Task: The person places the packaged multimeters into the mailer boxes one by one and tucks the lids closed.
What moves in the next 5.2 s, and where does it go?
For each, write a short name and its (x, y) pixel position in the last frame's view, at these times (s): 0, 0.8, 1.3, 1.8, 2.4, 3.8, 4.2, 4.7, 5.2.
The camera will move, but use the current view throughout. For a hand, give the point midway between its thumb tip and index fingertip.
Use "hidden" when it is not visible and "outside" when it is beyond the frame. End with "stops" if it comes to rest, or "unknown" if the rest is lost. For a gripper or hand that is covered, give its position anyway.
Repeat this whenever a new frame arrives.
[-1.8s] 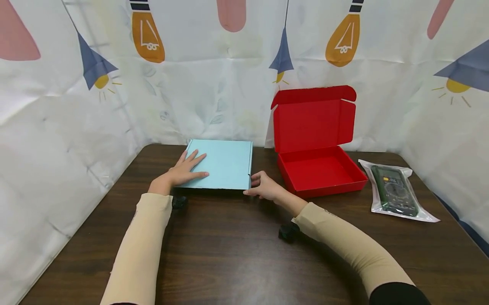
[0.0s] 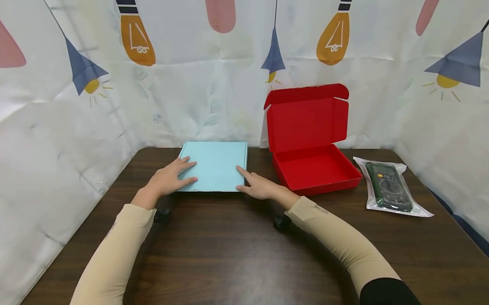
left hand: (187, 171) (169, 181) (166, 183) (165, 182) (163, 182) (169, 177) (182, 174) (193, 172) unknown

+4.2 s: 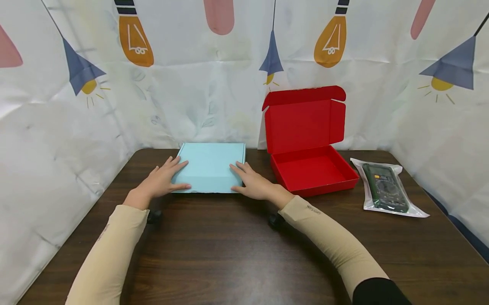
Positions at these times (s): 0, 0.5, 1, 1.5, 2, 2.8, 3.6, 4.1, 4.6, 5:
left hand: (180, 175) (191, 173) unknown

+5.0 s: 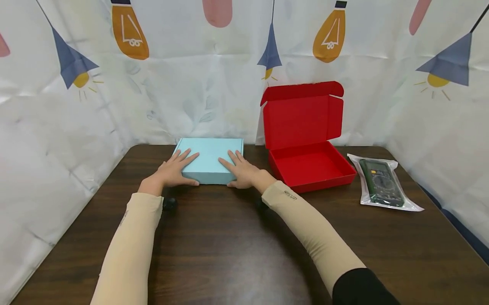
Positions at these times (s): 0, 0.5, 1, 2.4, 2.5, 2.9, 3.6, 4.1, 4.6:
left hand: (189, 168) (192, 161) (206, 153) (264, 154) (264, 155) (267, 160) (271, 165) stops
right hand: (215, 173) (222, 176) (243, 171) (339, 136) (344, 137) (366, 149) (365, 169) (365, 168) (372, 163)

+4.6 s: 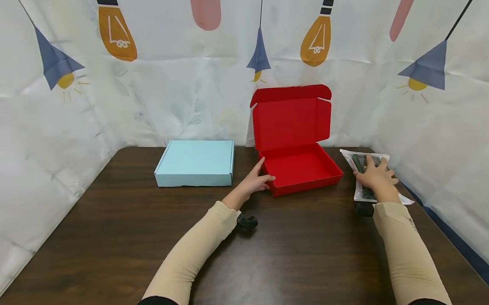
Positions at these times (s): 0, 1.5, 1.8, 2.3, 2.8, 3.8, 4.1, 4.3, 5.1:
multimeter in plastic pouch: (372, 177) (350, 151) (340, 149) (326, 150) (317, 150) (299, 156) (297, 158) (296, 162) (294, 167)
left hand: (262, 167) (256, 165) stops
right hand: (358, 163) (334, 139) (325, 141) (311, 146) (303, 147) (283, 161) (282, 166) (281, 169) unknown

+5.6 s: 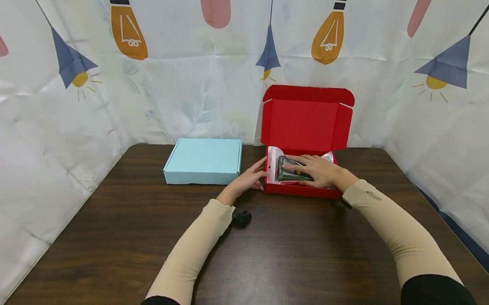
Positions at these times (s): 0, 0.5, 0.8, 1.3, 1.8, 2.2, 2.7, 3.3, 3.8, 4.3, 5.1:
left hand: (261, 165) (262, 165) (261, 165) (262, 166) (261, 165) (262, 166) (258, 154) (254, 137) (257, 135) (257, 138) (258, 144)
right hand: (285, 177) (286, 177) (286, 175) (287, 175) (287, 177) (289, 174) (310, 158) (345, 130) (340, 131) (342, 131) (336, 141)

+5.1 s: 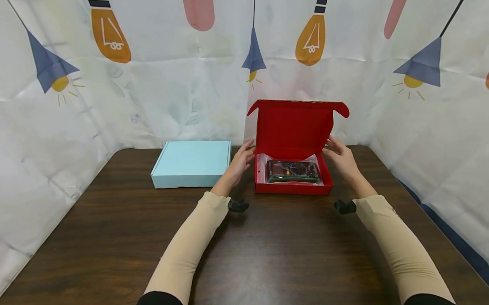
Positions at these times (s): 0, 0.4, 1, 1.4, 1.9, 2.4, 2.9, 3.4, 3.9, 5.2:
red mailer box: (293, 152) (291, 153) (289, 157) (289, 159) (289, 161) (289, 161) (289, 163) stops
left hand: (246, 145) (244, 146) (244, 151) (242, 150) (237, 138) (244, 133) (249, 142) (250, 150) (249, 155) (251, 168)
right hand: (322, 140) (316, 143) (318, 147) (319, 150) (324, 147) (330, 136) (328, 142) (325, 150) (320, 155) (318, 167)

